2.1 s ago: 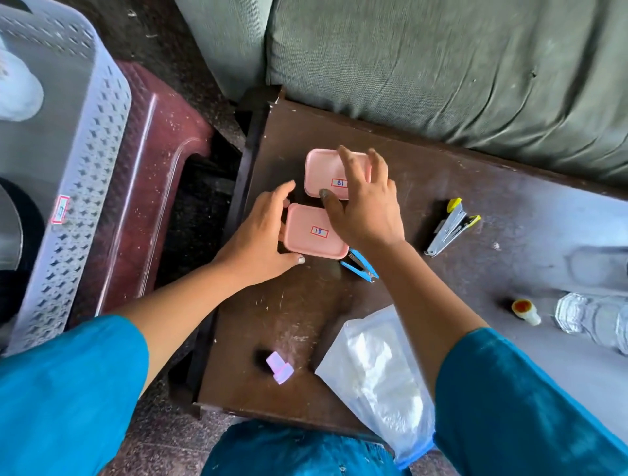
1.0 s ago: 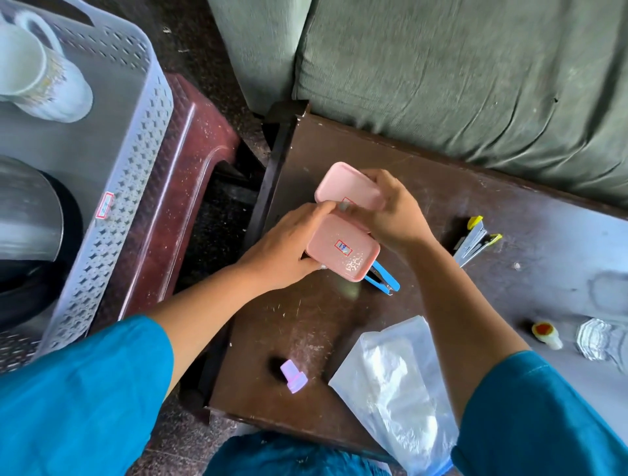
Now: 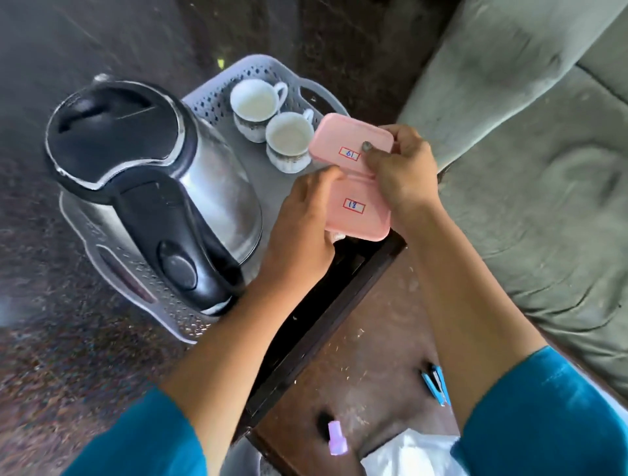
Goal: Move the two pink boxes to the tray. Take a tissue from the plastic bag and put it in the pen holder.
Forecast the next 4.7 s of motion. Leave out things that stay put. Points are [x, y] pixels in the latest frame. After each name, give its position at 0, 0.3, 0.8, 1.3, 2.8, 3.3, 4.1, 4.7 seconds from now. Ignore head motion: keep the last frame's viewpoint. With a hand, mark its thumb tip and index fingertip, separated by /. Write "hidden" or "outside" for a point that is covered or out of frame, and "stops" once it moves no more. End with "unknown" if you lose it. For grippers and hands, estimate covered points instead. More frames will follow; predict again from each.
pink box: [354, 206] [325, 186] [304, 187] [303, 196] [308, 209] stops
pink box: [351, 144] [345, 139] [338, 157] [333, 168] [347, 181] stops
clear plastic bag with blue zip: [414, 457] [414, 457] [414, 457] [414, 457] [414, 457] [414, 457] outside outside
left hand: [319, 225]/[337, 170] [321, 217]/[306, 161] [322, 211]/[311, 173] [316, 219]/[304, 204] [409, 279]/[414, 232] outside/[518, 452] outside outside
right hand: [363, 145]/[366, 133] [365, 135]/[378, 131] [372, 152]/[380, 148] [372, 147]/[369, 140] [426, 237]/[424, 221] outside/[520, 443] outside outside

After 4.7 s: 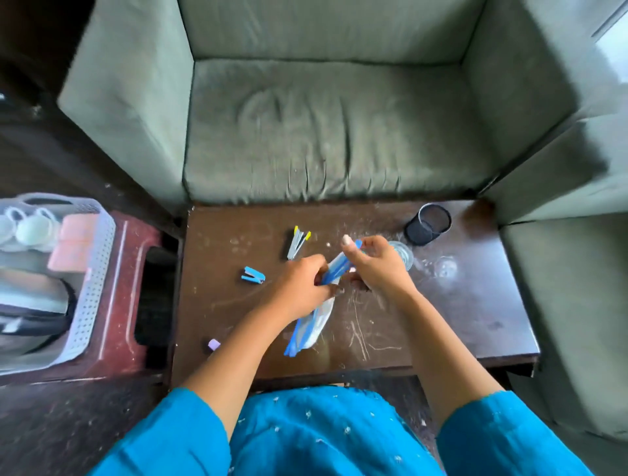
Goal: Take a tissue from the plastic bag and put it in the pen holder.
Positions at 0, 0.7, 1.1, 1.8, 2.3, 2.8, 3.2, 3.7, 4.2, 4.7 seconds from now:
clear plastic bag with blue zip: [316, 309] [319, 269] [314, 266] [314, 238] [302, 272] [304, 304] [287, 271] [326, 280] [383, 280] [389, 284]
white tissue: hidden hidden hidden hidden hidden [313, 217] [342, 234] [387, 227] [465, 220] [440, 222]
left hand: [341, 287]/[321, 283] [287, 260]/[296, 227] [286, 251]/[315, 221] [304, 275]/[345, 228] [264, 255]/[308, 207] [267, 250]/[293, 244] [281, 158]/[300, 228] [359, 232]/[357, 234] [438, 236]/[439, 227] [445, 229]/[444, 225]
right hand: [339, 236]/[351, 248] [345, 240]/[351, 244] [353, 232]/[354, 225] [321, 251]/[328, 240] [306, 242]/[290, 226] [324, 227]/[315, 199] [351, 245]/[343, 214] [405, 235]/[408, 218] [486, 205]/[504, 179] [454, 248]/[447, 184]

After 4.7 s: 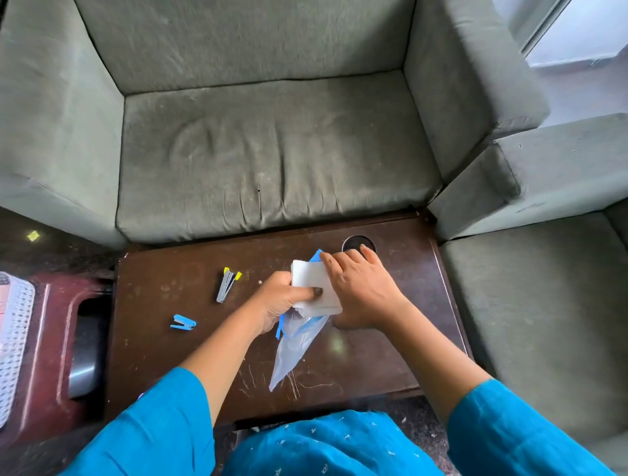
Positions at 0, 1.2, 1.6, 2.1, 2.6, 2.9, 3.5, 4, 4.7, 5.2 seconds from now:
clear plastic bag with blue zip: [296, 336] [282, 322] [284, 323] [282, 319] [313, 300] [316, 292] [317, 287] [312, 290] [309, 294] [285, 301]
white tissue: [316, 288] [322, 285] [323, 288] [317, 292] [360, 258] [379, 247] [353, 250] [362, 245] stops
left hand: [321, 294]/[320, 290] [305, 281]/[304, 277] [306, 289]/[307, 281] [302, 294]/[301, 286] [326, 272]/[323, 263] [328, 271]/[326, 261] [328, 268]/[328, 259] [320, 272]/[321, 262] [315, 280]/[315, 268] [269, 297]/[295, 288]
right hand: [330, 313]/[323, 246] [343, 292]/[345, 277] [345, 292]/[349, 277] [342, 295]/[339, 284] [392, 273]/[380, 259] [404, 261]/[387, 244] [364, 253]/[361, 250] [375, 243]/[378, 238] [362, 249]/[381, 226] [315, 291]/[313, 253]

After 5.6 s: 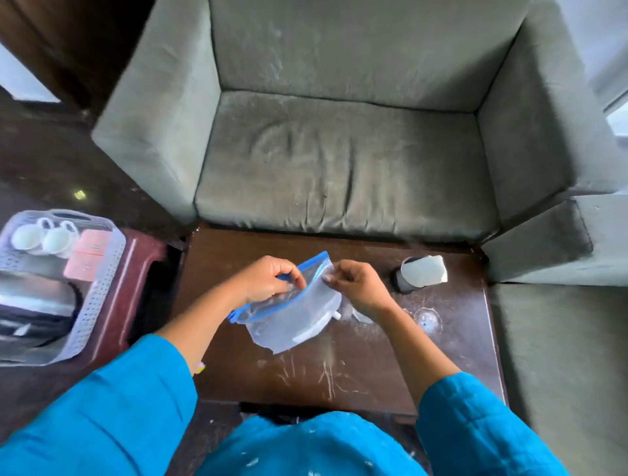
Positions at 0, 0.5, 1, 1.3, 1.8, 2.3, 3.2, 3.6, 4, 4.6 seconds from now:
clear plastic bag with blue zip: [289, 309] [247, 303] [247, 288] [258, 285] [251, 294] [195, 303] [179, 308] [171, 305] [116, 296] [58, 254]
left hand: [285, 289]/[300, 290] [263, 264]/[261, 249] [264, 251]/[263, 253] [260, 257]/[260, 259] [214, 264]/[218, 264] [166, 278]/[160, 271] [142, 318]/[152, 313] [157, 301]/[132, 271] [109, 309]/[83, 288] [42, 266]/[41, 263]
right hand: [322, 278]/[325, 278] [281, 250]/[282, 255] [274, 248]/[278, 255] [288, 251]/[295, 257] [300, 241]/[307, 248] [255, 239]/[258, 246] [227, 277]/[211, 276] [208, 276]/[184, 289] [168, 236]/[149, 251] [108, 261]/[122, 237]

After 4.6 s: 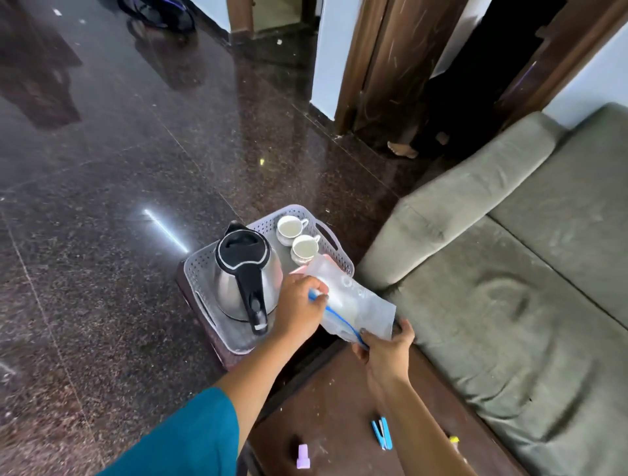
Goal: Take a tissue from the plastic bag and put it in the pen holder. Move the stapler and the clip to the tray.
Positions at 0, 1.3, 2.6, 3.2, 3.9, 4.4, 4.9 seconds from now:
clear plastic bag with blue zip: [348, 302] [280, 253] [292, 242] stops
grey stapler with yellow tips: [455, 445] [455, 445] [455, 445] [455, 445] [455, 445] [455, 445] [445, 454]
small purple stamp: [303, 456] [303, 456] [303, 456] [339, 448] [379, 438] [379, 442] hidden
left hand: [322, 294]/[324, 291] [274, 233]/[269, 235] outside/[364, 455] [310, 471]/[323, 438] [380, 449]/[383, 422] [383, 458]/[382, 426] [386, 455]/[384, 417]
right hand: [362, 331]/[386, 316] [288, 251]/[291, 255] outside [374, 451]/[390, 435] [428, 472]/[451, 465] outside [426, 447]/[454, 443]

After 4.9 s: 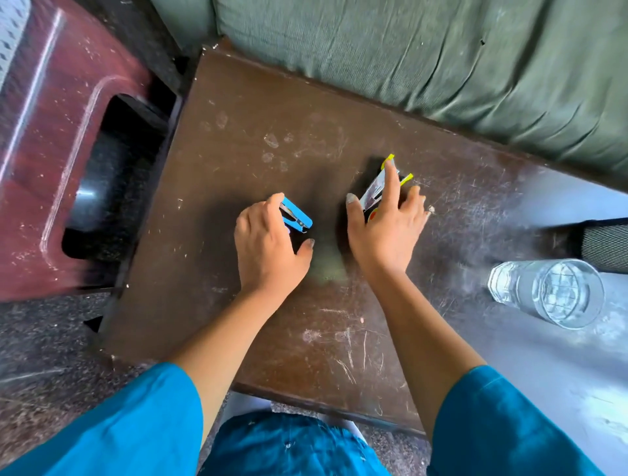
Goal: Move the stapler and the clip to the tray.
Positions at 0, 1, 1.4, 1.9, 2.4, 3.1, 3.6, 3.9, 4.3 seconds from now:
small blue stapler: [295, 215] [317, 195] [274, 157] outside outside outside outside stops
grey stapler with yellow tips: [382, 185] [320, 174] [271, 132] outside outside outside outside stops
small white stamp with red end: [430, 210] [398, 192] [398, 192] [398, 192] [398, 192] [398, 192] [398, 192] [398, 192] [306, 204]
left hand: [308, 240]/[278, 197] [322, 217]/[302, 171] [269, 179]/[249, 133] outside outside outside [166, 164]/[141, 118] [317, 252]/[309, 215] [279, 256]/[284, 228]
right hand: [353, 195]/[389, 164] [328, 187]/[313, 185] [281, 150]/[263, 137] outside outside outside [177, 138]/[153, 79] [350, 227]/[352, 190] [320, 229]/[305, 184]

